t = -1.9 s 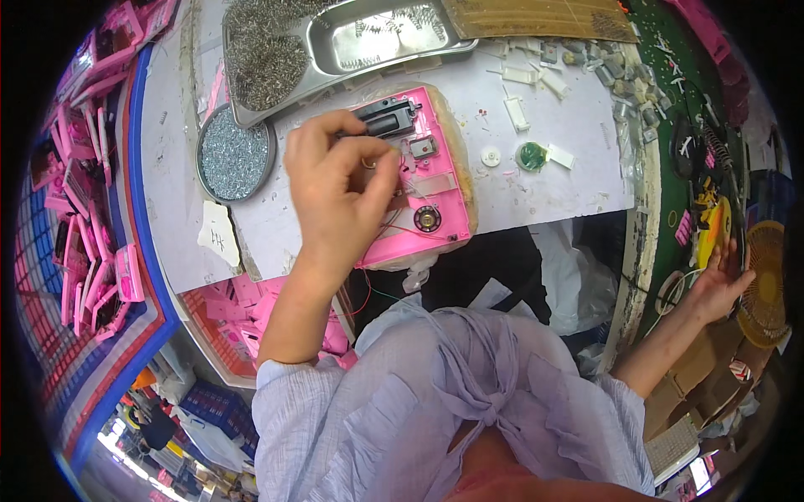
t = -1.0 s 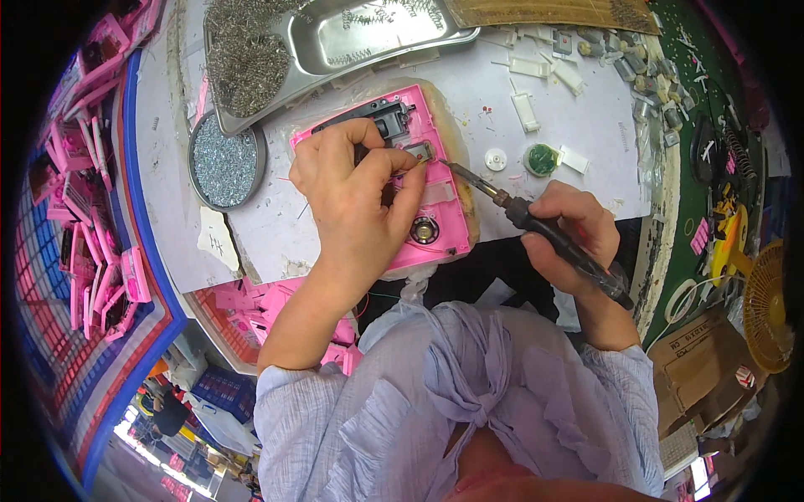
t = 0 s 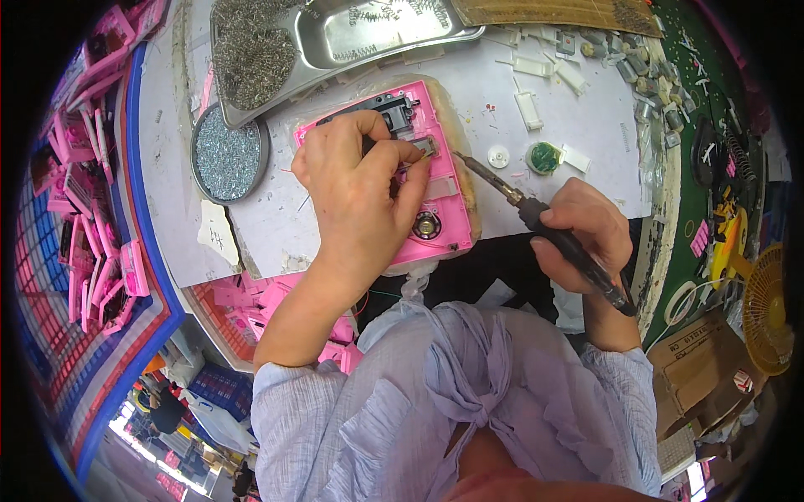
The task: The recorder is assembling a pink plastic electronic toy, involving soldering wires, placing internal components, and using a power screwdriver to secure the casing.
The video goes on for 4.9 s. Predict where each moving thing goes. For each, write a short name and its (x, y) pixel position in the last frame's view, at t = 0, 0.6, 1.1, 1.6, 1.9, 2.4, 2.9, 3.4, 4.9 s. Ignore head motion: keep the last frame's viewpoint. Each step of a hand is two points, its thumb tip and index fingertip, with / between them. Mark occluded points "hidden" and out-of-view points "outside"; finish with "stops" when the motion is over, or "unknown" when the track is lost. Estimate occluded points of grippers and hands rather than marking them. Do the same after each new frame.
black soldering iron: (544, 226) (551, 222) (535, 210) (522, 204) (518, 202) (545, 212) (554, 216) (553, 207) (486, 162)
pink toy housing with electronics: (402, 181) (402, 181) (402, 181) (402, 181) (402, 181) (402, 181) (402, 181) (388, 180) (384, 186)
left hand: (418, 166)/(409, 160) (417, 168)/(408, 160) (413, 158)/(408, 153) (412, 162)/(409, 150) (417, 158)/(408, 152) (416, 155)/(407, 151) (415, 155)/(410, 148) (341, 189)/(314, 162) (348, 150)/(350, 147)
right hand: (532, 238)/(546, 213) (539, 237)/(557, 211) (524, 224)/(538, 197) (513, 215)/(520, 190) (507, 214)/(513, 191) (530, 217)/(546, 198) (539, 223)/(557, 205) (541, 216)/(558, 195) (412, 132)/(391, 64)

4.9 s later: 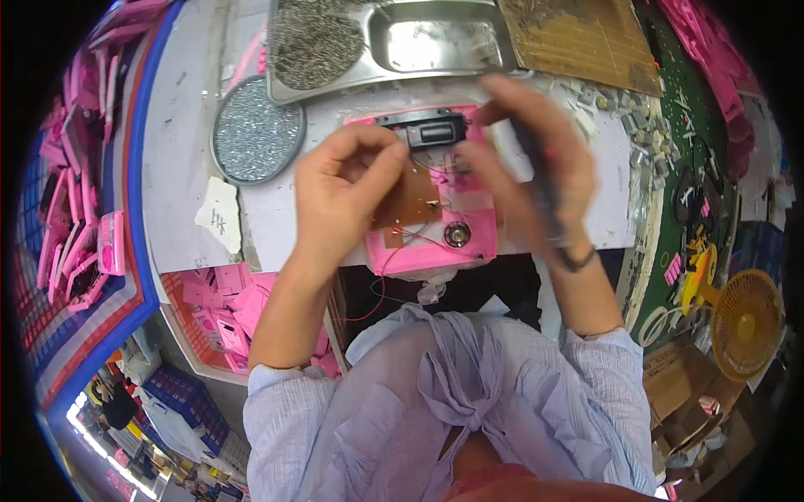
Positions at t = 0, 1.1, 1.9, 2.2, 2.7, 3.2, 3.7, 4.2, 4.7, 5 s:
black soldering iron: (541, 182) (513, 212) (517, 213) (509, 208) (508, 205) (518, 211) (543, 216) (567, 215) (579, 250) (554, 255)
left hand: (402, 152)/(402, 150) (409, 161)/(402, 159) (410, 158)/(403, 161) (411, 160)/(401, 163) (412, 159)/(402, 160) (413, 158)/(404, 161) (413, 159)/(401, 156) (450, 217)/(462, 206) (447, 220)/(449, 209) (436, 225)/(444, 213)
right hand: (475, 147)/(490, 86) (501, 221)/(509, 199) (503, 222)/(506, 203) (500, 213)/(498, 195) (500, 210)/(498, 191) (508, 217)/(512, 197) (529, 222)/(542, 199) (551, 218)/(566, 192) (568, 259)/(574, 231) (540, 264)/(540, 242)

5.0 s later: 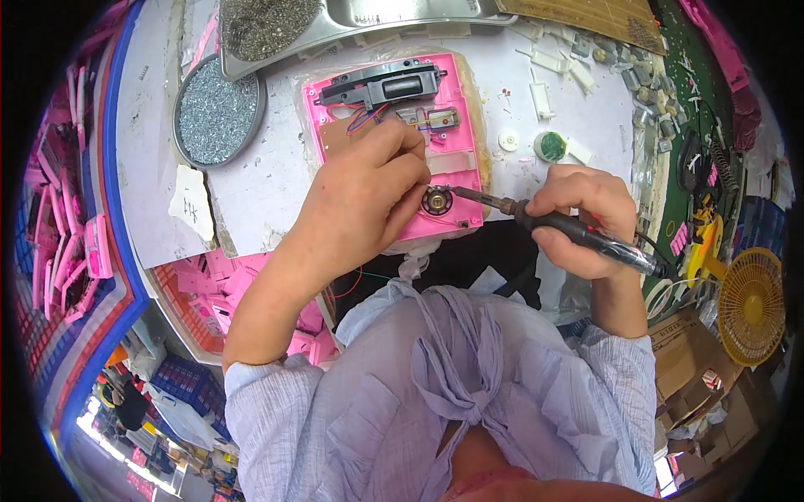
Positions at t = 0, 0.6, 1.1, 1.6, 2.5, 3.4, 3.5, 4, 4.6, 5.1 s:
black soldering iron: (550, 222) (535, 215) (542, 212) (564, 207) (538, 216) (671, 223) (709, 227) (731, 235) (730, 200) (730, 200)
left hand: (413, 192)/(421, 178) (411, 198)/(421, 178) (409, 195)/(420, 177) (414, 194)/(427, 179) (416, 194)/(426, 181) (415, 193)/(420, 181) (413, 190)/(418, 181) (392, 190)/(408, 178) (384, 187)/(392, 169) (396, 158)/(409, 134)
right hand: (534, 233)/(533, 208) (525, 230)/(522, 205) (534, 226)/(533, 198) (555, 225)/(558, 193) (529, 232)/(527, 206) (675, 230)/(677, 198) (716, 231)/(717, 210) (743, 230)/(741, 228) (459, 216)/(471, 201) (464, 149)/(481, 140)

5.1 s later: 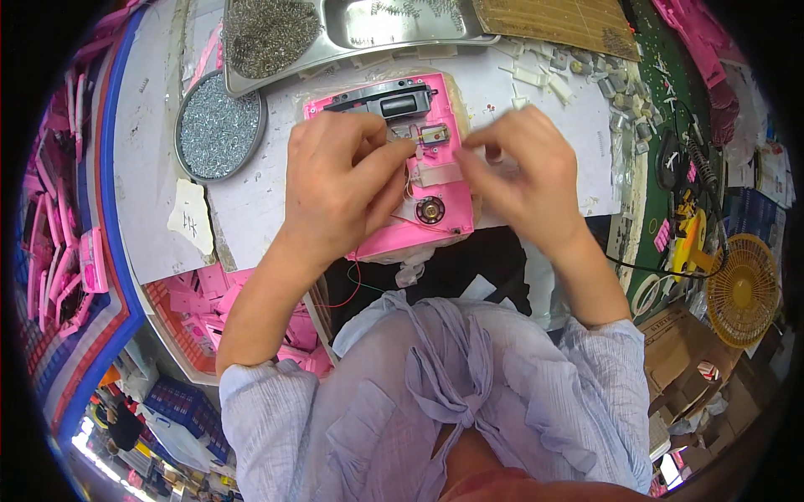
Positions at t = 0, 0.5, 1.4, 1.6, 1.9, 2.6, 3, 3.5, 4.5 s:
pink plastic back cover: hidden hidden hidden (713, 48) (686, 26) (720, 93) (503, 213) (492, 231) (490, 226)
left hand: (394, 170)/(407, 147) (411, 155)/(430, 128) (413, 145)/(429, 126) (422, 145)/(439, 125) (407, 158)/(433, 136) (429, 136)/(421, 125) stops
right hand: (457, 161)/(472, 153) (448, 138)/(468, 133) (643, 30)/(654, 20) (695, 59)/(703, 52) (687, 59)/(694, 60) (769, 158)/(761, 132) (483, 139)/(491, 139) (469, 142)/(485, 141) (471, 137)/(488, 152)

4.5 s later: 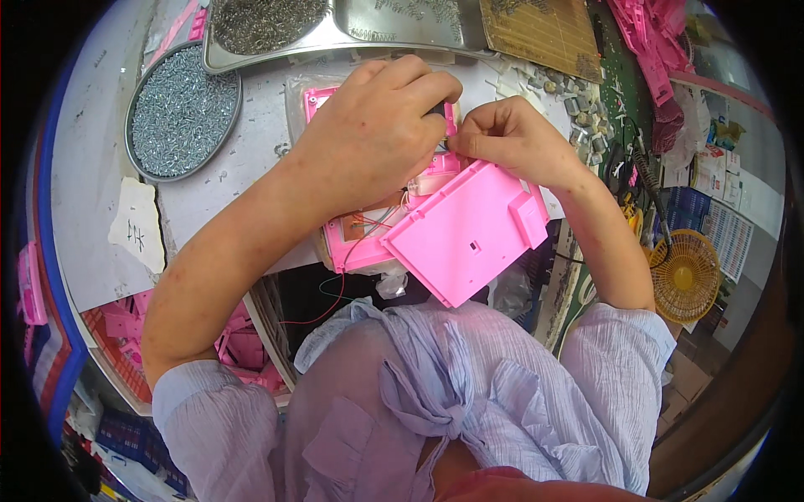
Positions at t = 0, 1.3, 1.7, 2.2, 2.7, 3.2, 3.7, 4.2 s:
pink plastic back cover: (467, 232) (246, 140) (286, 142) (404, 169) (388, 170) stops
left hand: (427, 141)/(417, 132) (192, 201)/(193, 155) (238, 204)/(237, 160) (374, 192)/(315, 115) (339, 205)/(297, 140) (350, 256)/(324, 186) (183, 136)/(177, 130) (172, 135)/(164, 146)
right hand: (455, 146)/(470, 162) (421, 138)/(438, 125) (436, 125)/(450, 105) (463, 212)/(488, 161) (438, 217)/(440, 171) (452, 225)/(435, 175) (466, 209)/(461, 183) (195, 89)/(201, 79)

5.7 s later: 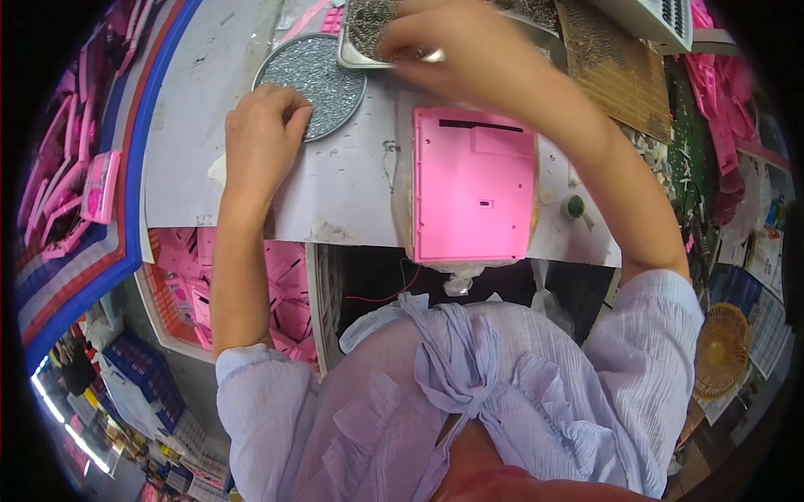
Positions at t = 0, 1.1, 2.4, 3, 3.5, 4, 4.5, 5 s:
left hand: (306, 108)/(295, 108) (499, 190)/(508, 181) (287, 112)/(280, 103) (419, 217)/(411, 206) (476, 284)/(480, 272) (475, 282)/(482, 272) stops
right hand: (400, 63)/(400, 57) (534, 124)/(535, 121) (532, 230)/(534, 218) (694, 71)/outside (602, 259)/(594, 206) (606, 264)/(597, 213) (619, 274)/(608, 216) (615, 276)/(602, 216)

